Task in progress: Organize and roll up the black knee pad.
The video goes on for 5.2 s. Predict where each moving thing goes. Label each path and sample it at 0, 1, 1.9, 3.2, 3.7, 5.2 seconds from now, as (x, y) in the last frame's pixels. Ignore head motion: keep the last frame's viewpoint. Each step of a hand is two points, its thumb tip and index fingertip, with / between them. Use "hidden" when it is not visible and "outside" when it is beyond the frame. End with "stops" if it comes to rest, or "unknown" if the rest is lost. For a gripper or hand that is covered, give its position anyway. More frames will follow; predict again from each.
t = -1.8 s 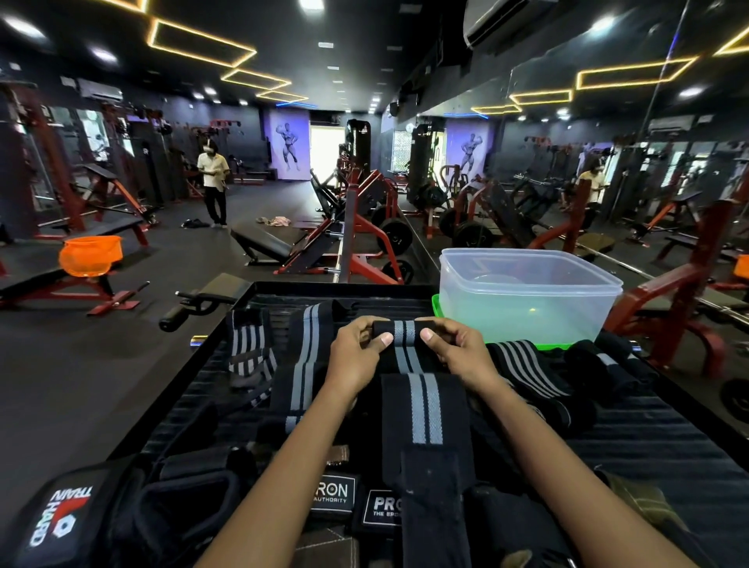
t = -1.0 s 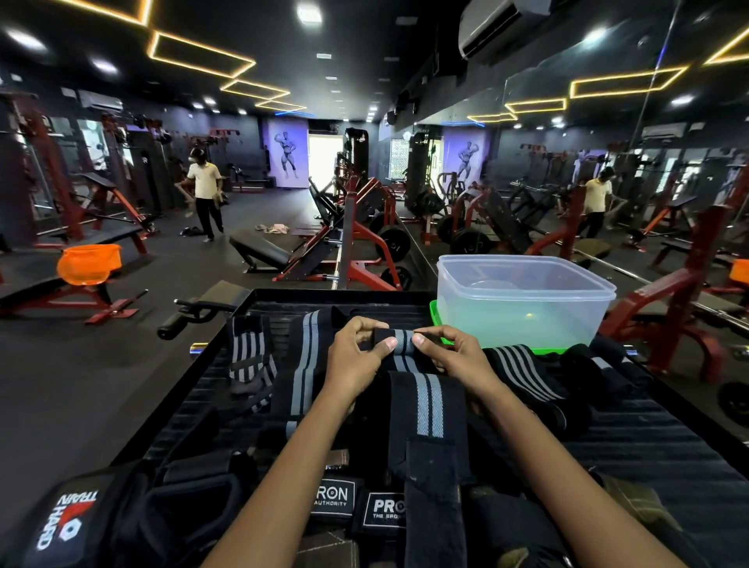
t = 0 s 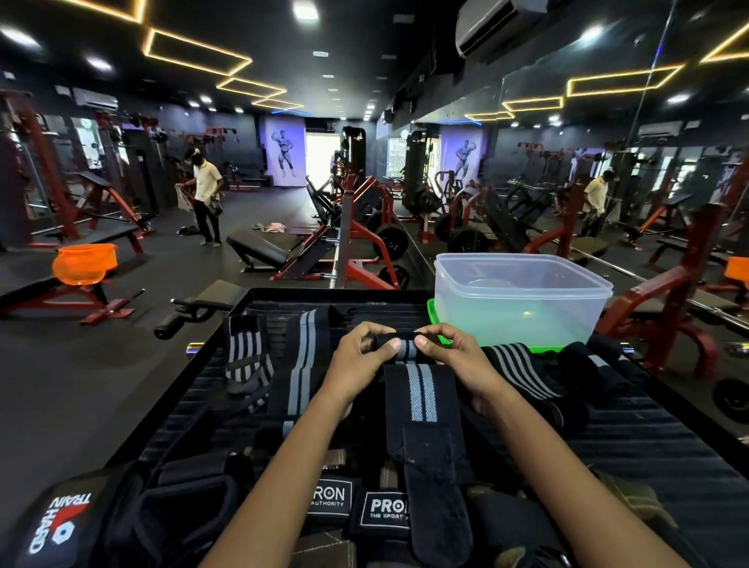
black knee wrap with two grey stripes: (417, 392) (410, 390) (410, 382) (409, 356) (408, 350) (410, 346)
right hand: (413, 342)/(413, 338) (406, 346)/(406, 337) (413, 331)/(407, 336) (407, 341)/(407, 326) (407, 347)/(408, 331) (406, 366)/(410, 331)

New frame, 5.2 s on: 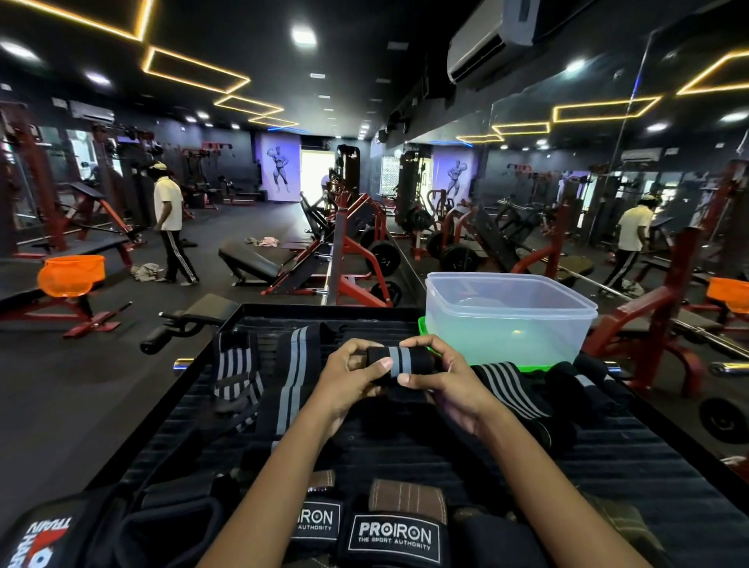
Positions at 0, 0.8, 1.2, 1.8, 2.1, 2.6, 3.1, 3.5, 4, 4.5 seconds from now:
black knee wrap with two grey stripes: (400, 364) (404, 355) (406, 354) (414, 364) (411, 367) (460, 377) (637, 412) (644, 417) (640, 417) (621, 412)
left hand: (390, 362)/(385, 353) (398, 360)/(392, 348) (399, 360)/(385, 356) (419, 386)/(391, 364) (419, 398)/(394, 367) (444, 398)/(440, 362) (507, 431)/(505, 400) (501, 437)/(500, 422) (500, 437)/(500, 425) (495, 429)/(495, 417)
right hand: (396, 385)/(400, 350) (408, 369)/(403, 344) (409, 344)/(422, 335) (401, 350)/(409, 343) (390, 374)/(401, 345) (449, 392)/(471, 365) (615, 423)/(665, 399) (622, 431)/(665, 415) (623, 420)/(658, 410) (589, 389)/(617, 378)

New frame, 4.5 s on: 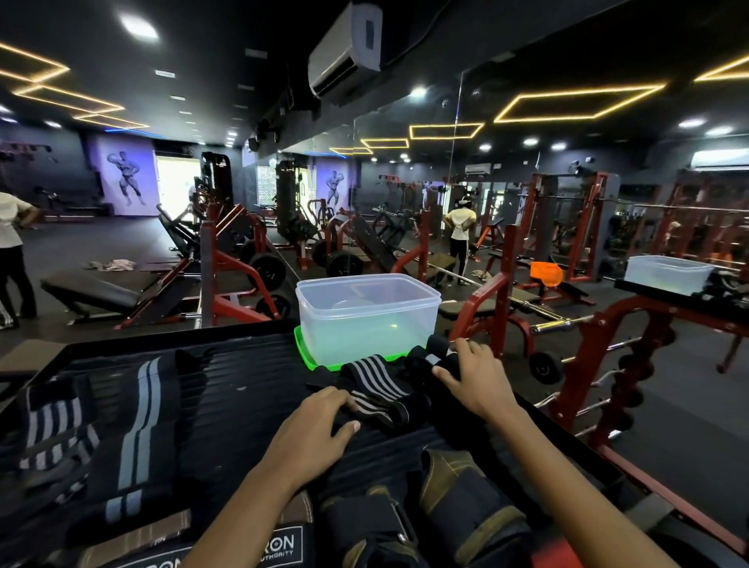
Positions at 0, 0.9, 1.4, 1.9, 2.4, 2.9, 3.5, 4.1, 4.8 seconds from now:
black knee wrap with two grey stripes: (459, 377) (482, 385) stops
black knee wrap with two grey stripes: (140, 433) (140, 433) (150, 399) (200, 414) (230, 409) (251, 373) (251, 370) (222, 377) (253, 391)
left hand: (360, 418)/(360, 407) (261, 413)/(252, 397) (202, 429)/(171, 400) (207, 432)/(209, 404) (215, 393)/(218, 361) (232, 377)/(206, 367) (236, 390)/(256, 366) (143, 331)/(103, 310) (160, 369)/(154, 364)
right hand: (435, 364)/(454, 350) (268, 415)/(276, 403) (265, 428)/(274, 413) (258, 430)/(265, 416) (233, 431)/(248, 388) (266, 374)/(274, 347) (245, 410)/(237, 349) (275, 367)/(279, 361) (265, 389)/(246, 364)

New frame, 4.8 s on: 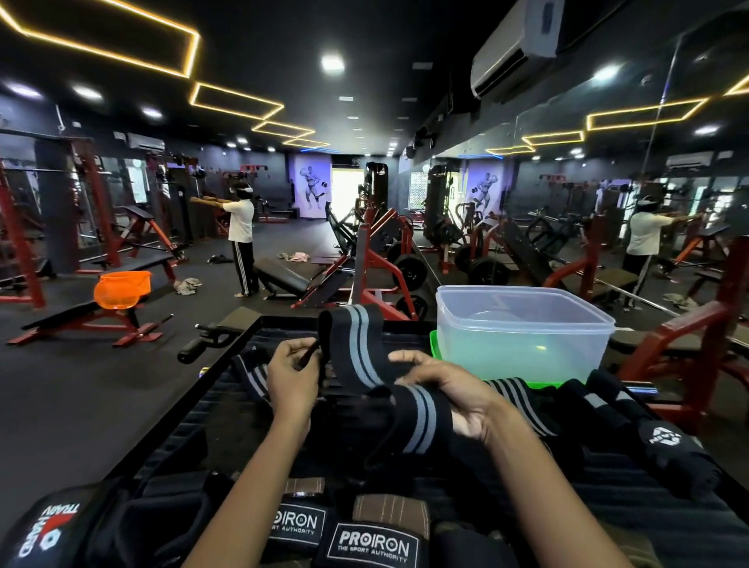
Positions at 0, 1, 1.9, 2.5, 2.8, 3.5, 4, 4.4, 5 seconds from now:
black knee wrap with two grey stripes: (386, 386) (380, 446) (374, 443) (365, 445) (368, 444) (373, 450) (378, 446) (375, 448) (374, 454)
left hand: (316, 348)/(312, 344) (373, 374)/(378, 362) (365, 357)/(362, 363) (370, 370)/(359, 365) (376, 367)/(369, 353) (380, 368)/(382, 361) (364, 361)/(382, 356) (375, 372)/(383, 362) (380, 373)/(387, 367)
right hand: (397, 387)/(383, 360) (398, 361)/(394, 362) (407, 356)/(407, 347) (401, 363)/(402, 352) (403, 362)/(402, 350) (398, 382)/(404, 376) (406, 373)/(412, 367) (398, 380)/(404, 368) (389, 388)/(413, 378)

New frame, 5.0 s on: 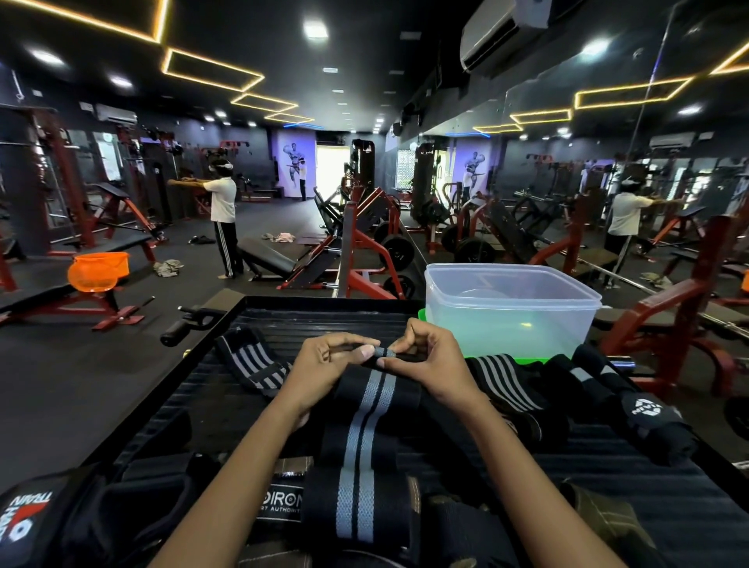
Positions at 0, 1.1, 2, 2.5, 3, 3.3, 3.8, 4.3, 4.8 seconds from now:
black knee wrap with two grey stripes: (365, 433) (368, 426) (373, 426) (369, 428) (371, 426) (370, 420) (367, 427) (371, 425) (377, 416)
left hand: (370, 352)/(377, 346) (362, 346)/(366, 347) (366, 345)/(371, 337) (360, 350)/(363, 343) (358, 349)/(360, 349) (365, 353)/(368, 349) stops
right hand: (379, 367)/(404, 357) (380, 359)/(385, 350) (383, 344)/(383, 343) (374, 342)/(375, 348) (371, 341)/(372, 346) (378, 330)/(384, 358) (378, 336)/(380, 355) (372, 350)/(375, 355) (371, 344)/(372, 357)

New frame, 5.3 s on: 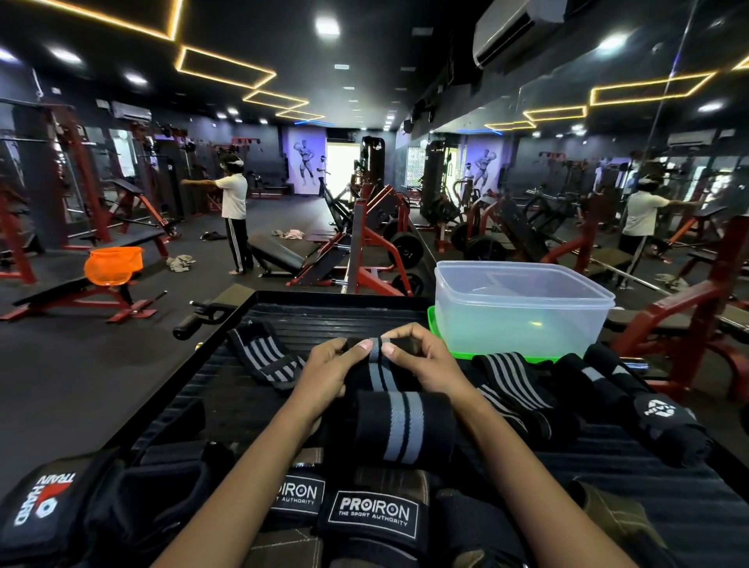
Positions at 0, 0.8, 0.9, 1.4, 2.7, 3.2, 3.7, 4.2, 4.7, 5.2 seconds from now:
black knee wrap with two grey stripes: (396, 404) (391, 389) (387, 388) (381, 384) (383, 381) (382, 379) (381, 379) (383, 377) (381, 371) (379, 363)
left hand: (374, 338)/(379, 351) (371, 350)/(374, 341) (372, 351)/(374, 339) (369, 343)/(372, 342) (368, 342)/(372, 336) (368, 341)/(370, 334) (369, 340)/(373, 333) (375, 351)/(372, 331) (371, 347)/(367, 338) (366, 337)/(367, 344)
right hand: (382, 345)/(382, 342) (381, 344)/(382, 344) (381, 344)/(383, 342) (382, 341)/(382, 338) (388, 337)/(384, 327) (386, 347)/(387, 331) (383, 353)/(387, 335) (387, 346)/(388, 335) (383, 346)/(388, 329) (379, 362)/(385, 334)

